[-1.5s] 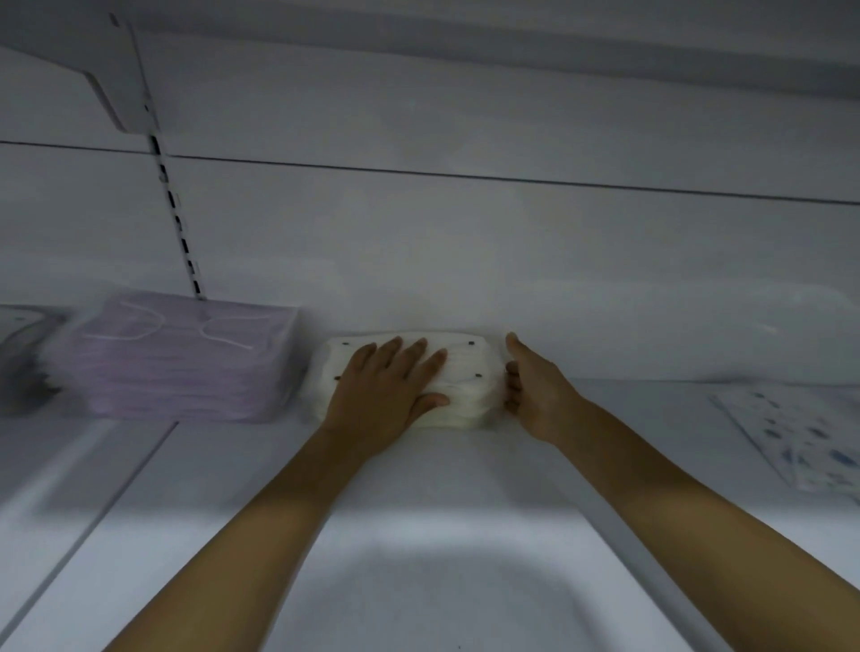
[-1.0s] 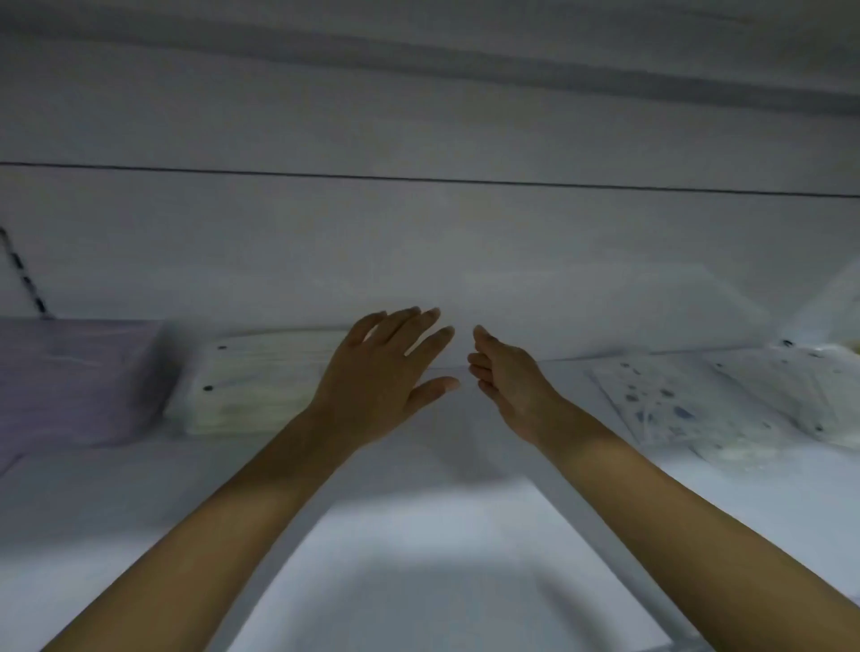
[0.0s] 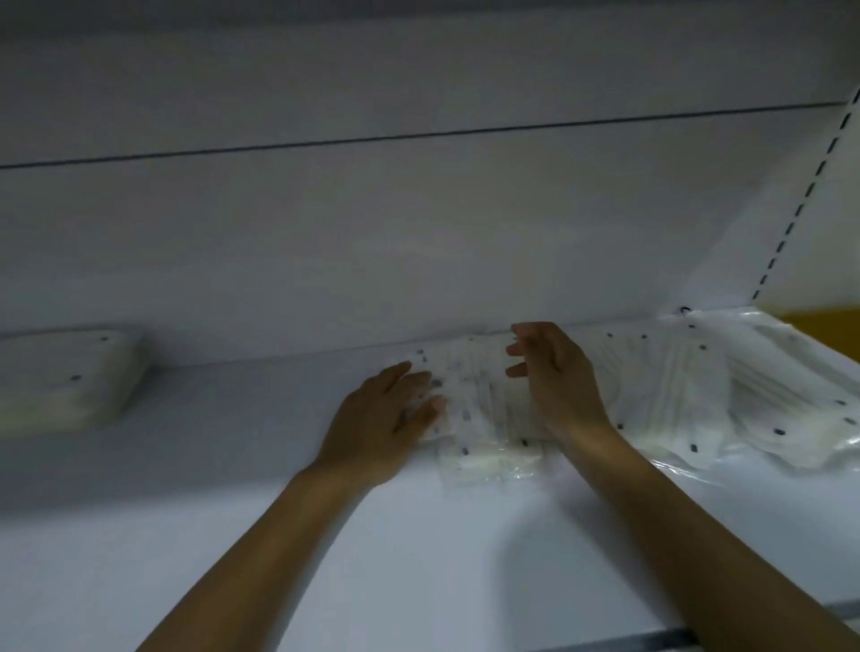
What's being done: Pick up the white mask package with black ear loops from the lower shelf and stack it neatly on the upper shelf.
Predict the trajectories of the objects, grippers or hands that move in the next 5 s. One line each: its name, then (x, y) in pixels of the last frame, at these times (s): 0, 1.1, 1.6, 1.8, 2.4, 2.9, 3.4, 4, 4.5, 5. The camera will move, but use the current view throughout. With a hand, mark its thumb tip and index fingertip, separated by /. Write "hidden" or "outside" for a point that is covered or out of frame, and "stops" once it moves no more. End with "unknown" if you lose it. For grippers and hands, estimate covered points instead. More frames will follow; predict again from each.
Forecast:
blue-patterned mask packages: (473, 393) (498, 370) (463, 400) (471, 390) (146, 506) hidden hidden outside outside outside
left hand: (437, 402)/(430, 369) (479, 452)/(456, 345) (484, 403)/(455, 362) (472, 399)/(445, 360) (150, 554)/(135, 501) unknown
right hand: (525, 334)/(510, 335) (491, 361)/(492, 351) (456, 361)/(462, 341) (450, 377)/(453, 348) (193, 595)/(202, 540) unknown

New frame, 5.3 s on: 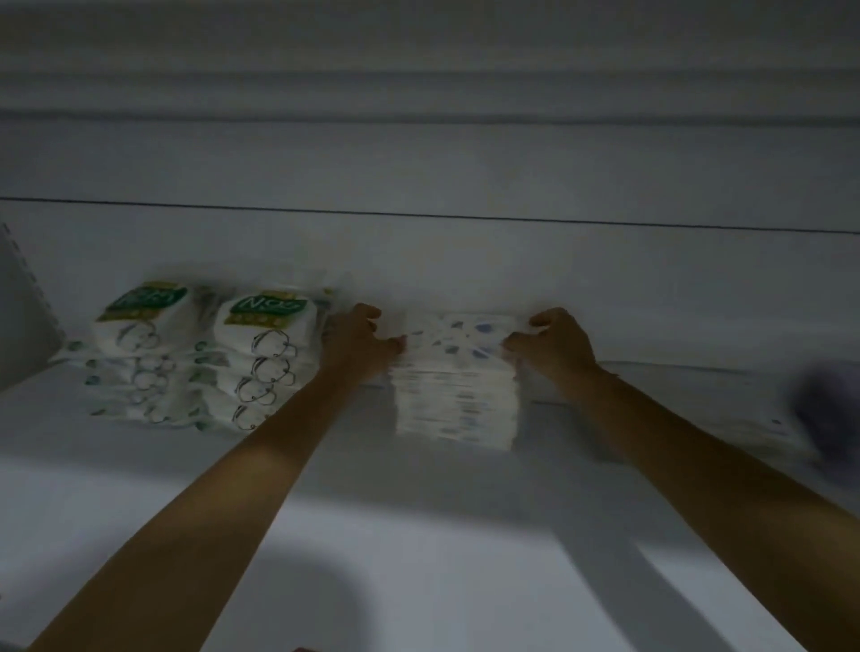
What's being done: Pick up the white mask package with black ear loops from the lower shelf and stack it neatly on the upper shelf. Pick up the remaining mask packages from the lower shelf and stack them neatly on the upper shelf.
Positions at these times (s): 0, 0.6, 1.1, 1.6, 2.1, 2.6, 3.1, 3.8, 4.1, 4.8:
left hand: (405, 338)/(379, 320) (408, 312)/(415, 356) (407, 309)/(414, 365) (408, 295)/(379, 317) (596, 334)/(570, 251) outside unknown
right hand: (503, 340)/(525, 334) (527, 327)/(481, 359) (549, 336)/(479, 363) (545, 329)/(516, 359) (685, 363)/(725, 288) outside unknown

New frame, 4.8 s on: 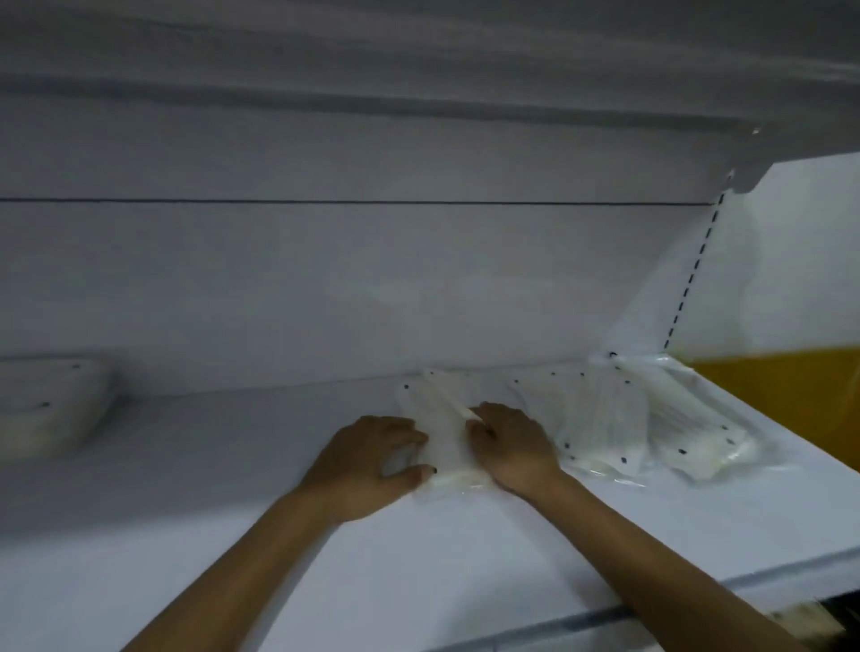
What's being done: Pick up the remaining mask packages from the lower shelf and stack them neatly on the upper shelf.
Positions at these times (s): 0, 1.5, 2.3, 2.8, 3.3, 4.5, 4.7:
bunch of white mask packages with black ear loops: (446, 430) (427, 373) (437, 393) (443, 442) (453, 435) (433, 411) (424, 409)
left hand: (434, 468)/(430, 432) (371, 363)/(361, 361) (341, 377)/(353, 370) (354, 401)/(355, 388) (425, 447)/(408, 409) (433, 390)/(428, 389) (424, 390)/(419, 388)
right hand: (472, 415)/(469, 417) (452, 375)/(432, 386) (465, 389)/(465, 400) (429, 412)/(412, 415) (461, 392)/(477, 394) (546, 371)/(552, 359) (538, 449)/(537, 415)

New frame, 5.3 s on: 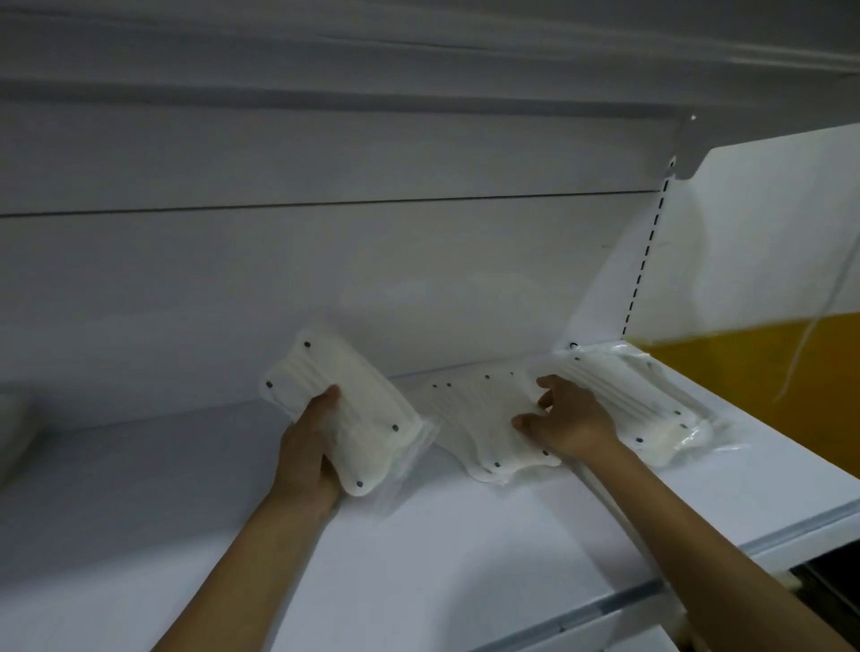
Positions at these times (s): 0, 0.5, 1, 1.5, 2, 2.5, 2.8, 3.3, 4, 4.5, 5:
bunch of white mask packages with black ear loops: (344, 411) (350, 412) (358, 414) (323, 396) (310, 391) (325, 404) (372, 476) (375, 469) (377, 471) (377, 480) (376, 487)
white mask package with black ear loops: (511, 421) (505, 356) (491, 439) (423, 323) (320, 349) (342, 382) hidden hidden hidden hidden hidden
white mask package with black ear loops: (461, 428) (461, 428) (461, 428) (461, 428) (477, 432) (393, 504) (443, 514) (443, 514) (443, 514) (443, 514) hidden
white mask package with black ear loops: hidden hidden hidden (526, 424) (526, 424) (526, 424) (521, 413) (491, 424) (504, 408) (445, 378) (372, 476)
white mask package with black ear loops: hidden hidden hidden hidden hidden hidden hidden (540, 428) (540, 428) (533, 418) (528, 410)
left hand: (341, 391)/(348, 388) (348, 392)/(354, 391) (356, 393)/(360, 388) (313, 379)/(335, 366) (304, 382)/(319, 368) (323, 386)/(337, 384) (379, 448)/(375, 443) (380, 445)/(372, 433) (378, 444)/(314, 381) (349, 397)/(312, 387) (371, 441)/(304, 387)
right hand: (514, 414)/(540, 376) (530, 349)/(525, 333) (461, 440)/(480, 409) (429, 301)/(444, 292) (443, 391)/(471, 387) (452, 463)/(455, 471) (466, 404)/(473, 386) (551, 374)/(561, 378) (502, 402)/(524, 401) (444, 367)/(444, 370) (467, 413)/(499, 381)

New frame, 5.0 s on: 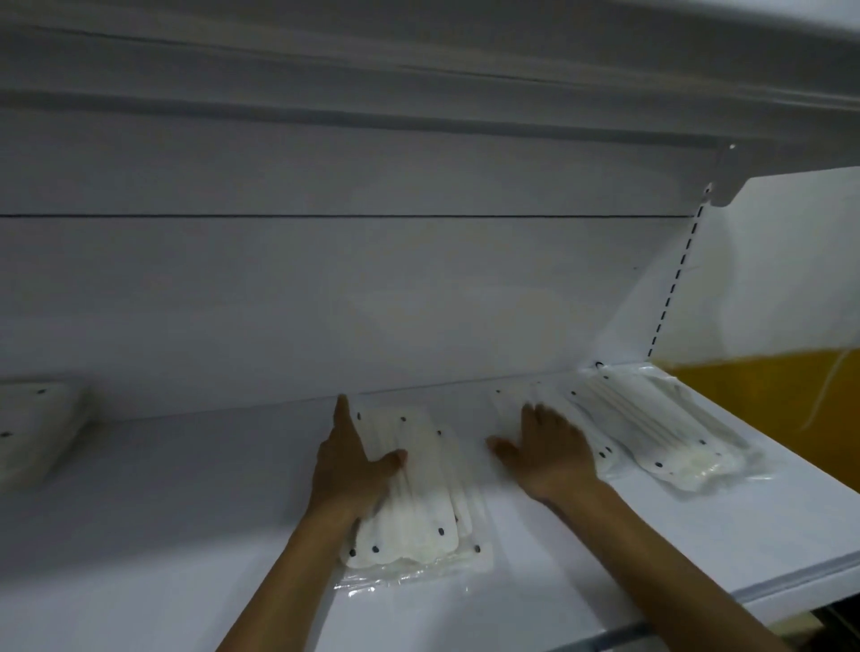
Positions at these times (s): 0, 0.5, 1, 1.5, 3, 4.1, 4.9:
bunch of white mask packages with black ear loops: (406, 495) (407, 490) (403, 493) (397, 496) (313, 400) (335, 464) (331, 465)
white mask package with black ear loops: (558, 428) (512, 449) (486, 396) (403, 490) hidden hidden hidden
left hand: (403, 449)/(339, 392) (404, 449)/(345, 392) (352, 391)/(335, 401) (359, 374)/(345, 397) (325, 365)/(308, 350) (285, 513)/(249, 430) (290, 500)/(258, 462)
right hand: (497, 427)/(528, 397) (521, 435)/(551, 403) (515, 386)/(506, 371) (399, 391)/(417, 325) (375, 379)/(408, 341) (394, 462)/(423, 413) (378, 478)/(389, 448)

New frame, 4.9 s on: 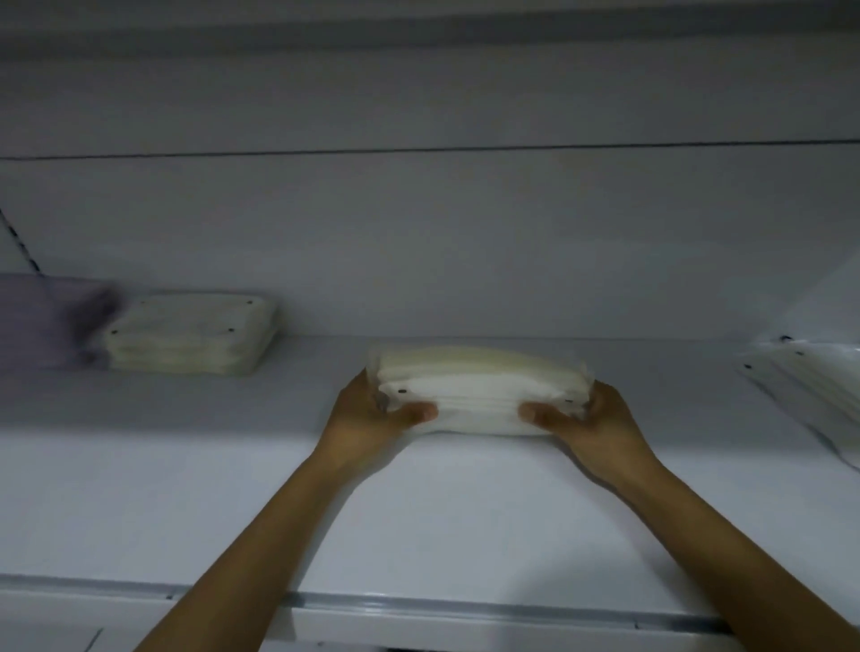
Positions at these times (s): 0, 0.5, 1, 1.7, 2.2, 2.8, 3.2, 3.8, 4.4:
bunch of white mask packages with black ear loops: (480, 391) (325, 412) outside outside (183, 305) (191, 321) (156, 313) (136, 312) hidden
left hand: (437, 418)/(411, 380) (283, 398)/(311, 382) outside outside (139, 302)/(117, 280) (200, 377)/(210, 327) (200, 355)/(197, 278) (241, 400)/(261, 316) (638, 645)/(694, 516)
right hand: (520, 413)/(531, 388) (380, 442)/(388, 421) outside (87, 367)/(112, 372) (229, 299)/(259, 313) (240, 306)/(274, 324) (239, 305)/(271, 290) (274, 390)/(334, 364) outside

